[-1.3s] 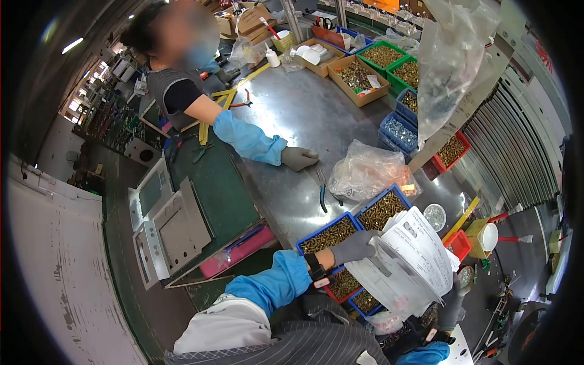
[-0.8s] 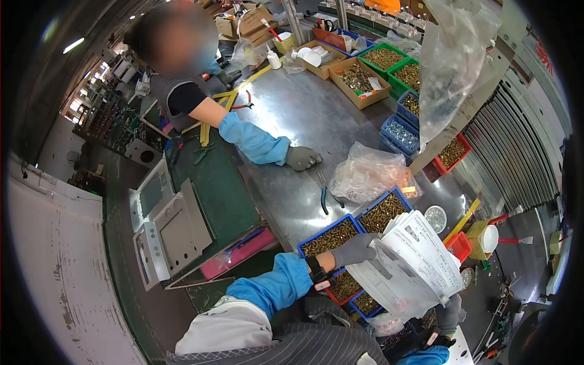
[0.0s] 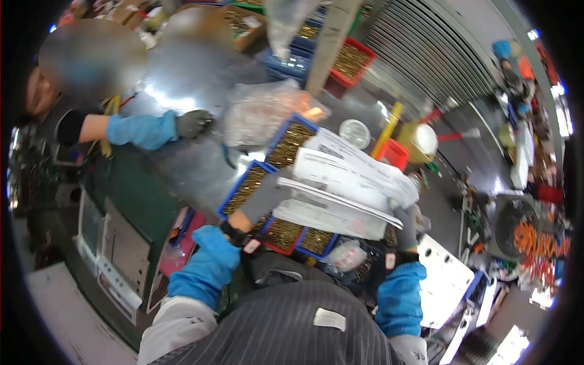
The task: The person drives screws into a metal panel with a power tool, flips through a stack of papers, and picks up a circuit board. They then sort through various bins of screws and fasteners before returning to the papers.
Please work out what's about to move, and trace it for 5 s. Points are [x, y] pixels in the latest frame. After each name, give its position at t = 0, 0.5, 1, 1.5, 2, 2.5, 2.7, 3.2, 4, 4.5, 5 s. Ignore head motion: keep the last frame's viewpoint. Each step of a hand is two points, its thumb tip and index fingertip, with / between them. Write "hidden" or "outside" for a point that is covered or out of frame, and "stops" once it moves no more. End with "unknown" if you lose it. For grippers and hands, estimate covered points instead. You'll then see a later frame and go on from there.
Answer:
blue bin of silver fasteners: [287, 62] [287, 62] [287, 62] [287, 62] [287, 62] [288, 59] [280, 49] [290, 59] [290, 59] hidden hidden
blue bin of brass fittings: [308, 32] [308, 32] [308, 32] [308, 32] [308, 32] [308, 32] [308, 32] [308, 32] [297, 19] [291, 48] [288, 47]
left hand: [294, 195]/[298, 183] [302, 180]/[303, 172] [312, 174]/[307, 166] [257, 83]/[262, 79] [271, 54]/[264, 53] [271, 54]/[265, 56] [265, 49]/[258, 53] [280, 40]/[268, 42] [278, 15]/[272, 22] [275, 41]/[266, 44] [287, 32]/[279, 36]
right hand: [395, 203]/[396, 192] [425, 191]/[419, 193] [397, 199]/[397, 194] [400, 205]/[418, 191] [393, 203]/[418, 180] [361, 194]/[362, 180] [360, 194]/[361, 181] [364, 195]/[363, 180] [364, 186]/[362, 178] stops

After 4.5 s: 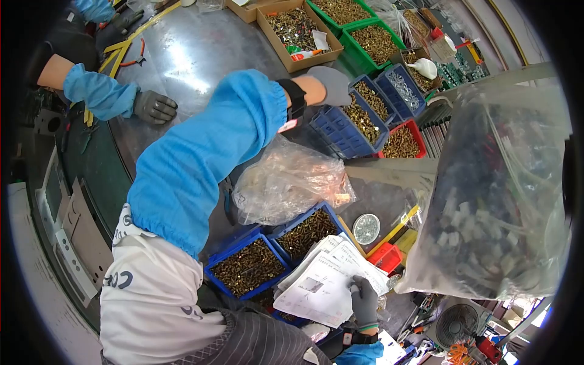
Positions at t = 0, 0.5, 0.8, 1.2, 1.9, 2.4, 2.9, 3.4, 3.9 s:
blue bin of brass screws: [371, 99] [371, 99] [372, 96] [368, 90] [293, 79] [161, 33] stops
left hand: [346, 101]/[332, 93] [361, 87]/[345, 82] [359, 87]/[348, 82] [351, 79]/[342, 74] [266, 84]/[263, 91] [314, 93]/[298, 96] [351, 107]/[330, 109] [353, 109]/[333, 101] [348, 109]/[326, 100]

